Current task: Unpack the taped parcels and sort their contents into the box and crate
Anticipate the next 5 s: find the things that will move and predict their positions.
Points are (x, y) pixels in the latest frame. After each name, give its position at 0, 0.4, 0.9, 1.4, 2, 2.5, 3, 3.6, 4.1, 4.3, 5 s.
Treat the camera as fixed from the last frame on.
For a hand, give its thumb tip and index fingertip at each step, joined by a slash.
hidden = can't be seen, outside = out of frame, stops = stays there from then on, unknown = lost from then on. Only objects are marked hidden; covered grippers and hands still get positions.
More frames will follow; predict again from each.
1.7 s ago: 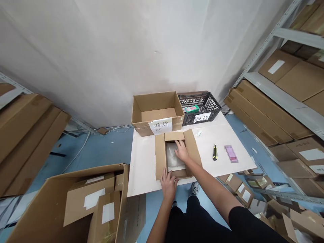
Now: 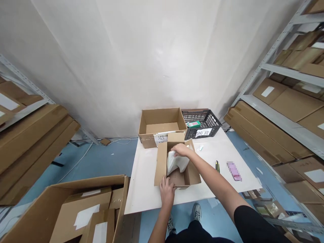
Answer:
open cardboard parcel: (177, 164) (161, 164) (147, 166) (144, 169) stops
white book with green illustration: (176, 163) (184, 156) (183, 172) (181, 170) (189, 173) (192, 178) (202, 159) (204, 137) (196, 129) (195, 126) (173, 119)
white foam wrapping sheet: (179, 161) (198, 153) (180, 150) stops
left hand: (175, 187)/(175, 186) (155, 186)/(156, 185) (144, 190)/(145, 188) (166, 190)/(168, 179) (183, 178)/(179, 174) (189, 180)/(186, 177) (206, 163)/(203, 158) (213, 147)/(205, 137) (201, 139)/(195, 128) (198, 136)/(190, 125) (169, 121)/(165, 118)
right hand: (175, 157)/(173, 155) (195, 143)/(195, 142) (185, 163)/(182, 152) (185, 179)/(181, 169) (199, 183)/(193, 175) (202, 185)/(194, 175) (209, 161)/(206, 155) (224, 143)/(217, 136) (215, 135)/(211, 128) (210, 133)/(206, 127) (185, 120)/(187, 116)

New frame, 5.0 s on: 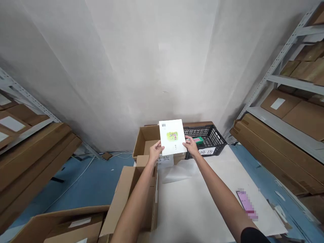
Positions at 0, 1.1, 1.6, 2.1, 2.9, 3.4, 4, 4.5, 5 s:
open cardboard parcel: (134, 199) (134, 199) (134, 199) (143, 204) (198, 178) outside hidden hidden hidden
white book with green illustration: (172, 137) (168, 143) stops
white foam wrapping sheet: (177, 173) (177, 173) (184, 191) (144, 186) (194, 188) outside hidden hidden hidden
left hand: (165, 145)/(160, 139) (182, 196)/(183, 185) (192, 208)/(196, 203) outside/(134, 230) (195, 223)/(197, 222) outside outside (178, 233)/(171, 215) outside
right hand: (183, 142)/(185, 137) (198, 192)/(195, 183) (190, 194)/(186, 190) (137, 204)/(133, 202) (220, 222)/(218, 218) outside outside (198, 219)/(195, 200) outside

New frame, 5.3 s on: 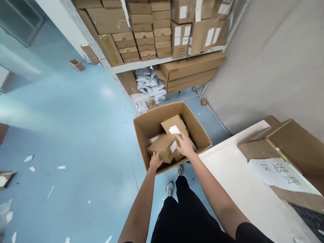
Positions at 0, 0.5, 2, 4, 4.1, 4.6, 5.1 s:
taped cardboard parcel with white label: (164, 148) (168, 149) (223, 173) (256, 207) (258, 209) (260, 214) (262, 214)
black and yellow utility knife: outside outside outside hidden outside (321, 229) (320, 228)
left hand: (162, 161)/(160, 151) (174, 147)/(165, 140) (213, 195)/(219, 178) (277, 235)/(292, 212) (279, 238)/(292, 213) outside/(294, 215) outside/(290, 212)
right hand: (177, 146)/(175, 135) (176, 148)/(174, 139) (228, 213)/(239, 201) unknown

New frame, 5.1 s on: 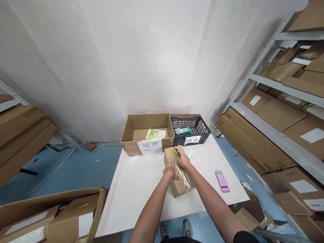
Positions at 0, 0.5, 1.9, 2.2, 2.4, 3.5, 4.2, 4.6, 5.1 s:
black and yellow utility knife: (178, 154) (180, 160) hidden (214, 172) (213, 175) (216, 182) (217, 177) (204, 158) (199, 172)
left hand: (184, 180)/(173, 160) (181, 182)/(173, 159) (189, 177)/(183, 171) (192, 174)/(188, 164) (191, 174)/(187, 164) (192, 175)/(188, 165) (191, 174)/(187, 164) (185, 178)/(179, 172) (180, 177)/(182, 165)
right hand: (178, 157)/(177, 152) (181, 165)/(179, 159) unknown

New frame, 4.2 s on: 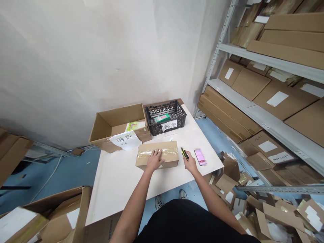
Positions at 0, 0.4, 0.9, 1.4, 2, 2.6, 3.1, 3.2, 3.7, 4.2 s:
taped cardboard parcel with white label: (157, 155) (154, 153) (158, 155) (165, 150) (167, 154) (167, 153) (167, 153) (167, 153) (168, 153) (179, 155)
black and yellow utility knife: (185, 155) (176, 141) (171, 155) (181, 135) (194, 150) (190, 150) (192, 153) (191, 151) (191, 152) (190, 139)
left hand: (163, 158)/(160, 150) (157, 163)/(153, 159) (153, 163)/(156, 151) (165, 165)/(167, 150) (177, 159)/(168, 151) (174, 158)/(169, 151) (174, 158)/(169, 151) (174, 158)/(169, 151) (169, 155)/(164, 149) (176, 165)/(173, 158)
right hand: (181, 158)/(183, 152) (169, 145)/(177, 139) (165, 159)/(173, 149) (175, 142)/(181, 132) (193, 152)/(192, 146) (190, 152)/(188, 146) (191, 155)/(190, 150) (191, 154)/(189, 148) (188, 155)/(191, 147) (187, 140)/(189, 141)

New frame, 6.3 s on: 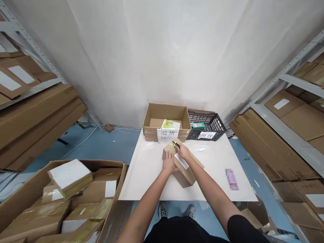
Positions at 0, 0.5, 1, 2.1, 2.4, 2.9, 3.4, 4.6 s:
taped cardboard parcel with white label: (182, 163) (180, 164) (181, 163) (191, 161) (190, 160) (190, 159) hidden (196, 161)
black and yellow utility knife: (177, 145) (175, 147) (186, 159) (216, 152) (217, 164) (214, 158) (218, 166) (211, 148)
left hand: (182, 171)/(172, 153) (181, 171)/(172, 153) (181, 171)/(171, 153) (195, 168)/(187, 160) (198, 165)/(192, 155) (198, 165)/(192, 156) unknown
right hand: (177, 147)/(178, 147) (175, 148)/(177, 148) (183, 162)/(184, 161) (214, 153)/(214, 156) (213, 158)/(212, 160) (210, 157)/(212, 160) (213, 162)/(216, 165) (204, 150)/(209, 149)

